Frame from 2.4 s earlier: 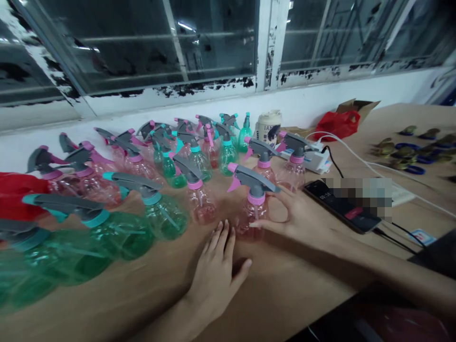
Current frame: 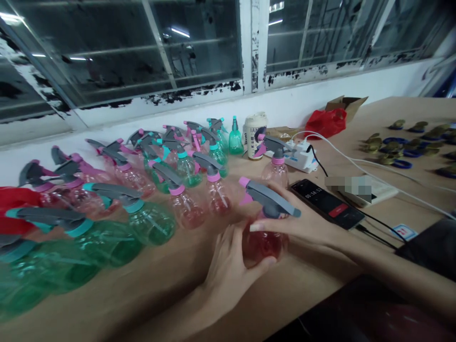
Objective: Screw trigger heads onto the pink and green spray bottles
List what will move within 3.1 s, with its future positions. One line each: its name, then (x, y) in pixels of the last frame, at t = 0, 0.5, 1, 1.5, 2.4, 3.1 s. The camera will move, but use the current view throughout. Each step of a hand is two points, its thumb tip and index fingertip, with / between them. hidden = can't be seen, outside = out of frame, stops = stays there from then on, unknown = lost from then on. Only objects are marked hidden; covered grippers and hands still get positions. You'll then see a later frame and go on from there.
pink spray bottle with grey trigger head: (267, 226) (263, 217) (261, 215) stops
left hand: (268, 259)/(251, 222) (238, 265)/(235, 234) stops
right hand: (254, 226)/(249, 188) (252, 207)/(245, 193) (245, 200)/(248, 205) (245, 202)/(248, 208) (248, 206)/(246, 207) (241, 203)/(242, 202)

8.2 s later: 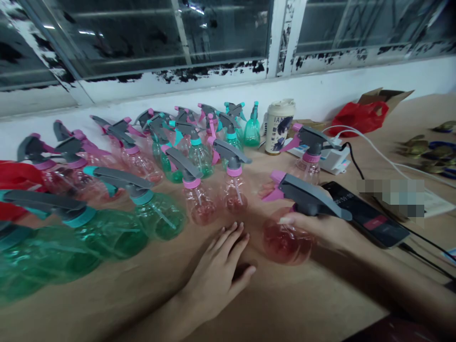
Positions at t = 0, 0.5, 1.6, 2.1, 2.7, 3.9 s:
pink spray bottle with grey trigger head: (293, 220) (292, 219) (268, 174) (272, 171) stops
pink spray bottle with grey trigger head: (309, 162) (309, 162) (309, 162) (309, 162) (332, 183) (273, 263)
left hand: (252, 269)/(249, 237) (252, 269)/(249, 237) (251, 266)/(248, 237) (251, 263)/(249, 235) (262, 259)/(264, 237) (267, 309)/(251, 241)
right hand: (274, 217)/(283, 217) (281, 239)/(280, 199) (264, 179)/(273, 163) (332, 177)/(333, 174) (316, 191)/(326, 178) (258, 250)/(257, 240)

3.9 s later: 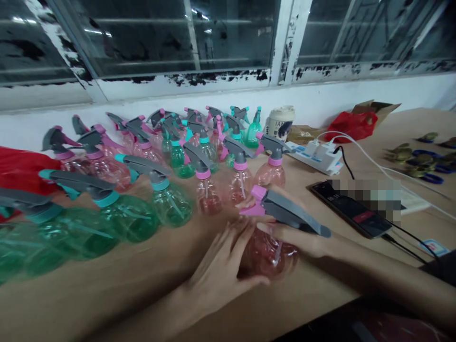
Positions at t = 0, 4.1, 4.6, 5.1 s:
pink spray bottle with grey trigger head: (274, 236) (249, 211) stops
left hand: (266, 283)/(254, 226) (236, 261)/(229, 230) stops
right hand: (263, 225)/(262, 216) (234, 202)/(237, 206) unknown

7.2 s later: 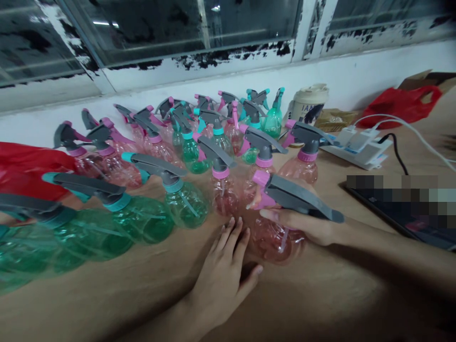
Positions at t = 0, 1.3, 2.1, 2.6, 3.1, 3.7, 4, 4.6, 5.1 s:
pink spray bottle with grey trigger head: hidden (310, 230) (351, 159) (345, 161) stops
left hand: (257, 269)/(249, 233) (257, 266)/(249, 233) (284, 269)/(292, 244) (275, 264)/(287, 231) (173, 328)/(185, 283) outside outside outside outside

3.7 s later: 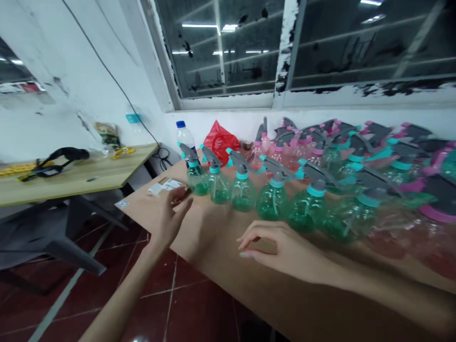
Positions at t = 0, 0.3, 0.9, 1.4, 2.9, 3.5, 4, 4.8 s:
green spray bottle with grey trigger head: (196, 172) (193, 173) (176, 171) (303, 248) outside outside outside outside
left hand: (190, 202)/(187, 197) (196, 184)/(182, 170) (189, 183)/(173, 168) (320, 300)/(298, 231) (409, 300)/(404, 262) unknown
right hand: (245, 254)/(244, 254) (233, 264)/(233, 260) (242, 259)/(243, 257) (312, 273)/(320, 201) outside outside outside outside

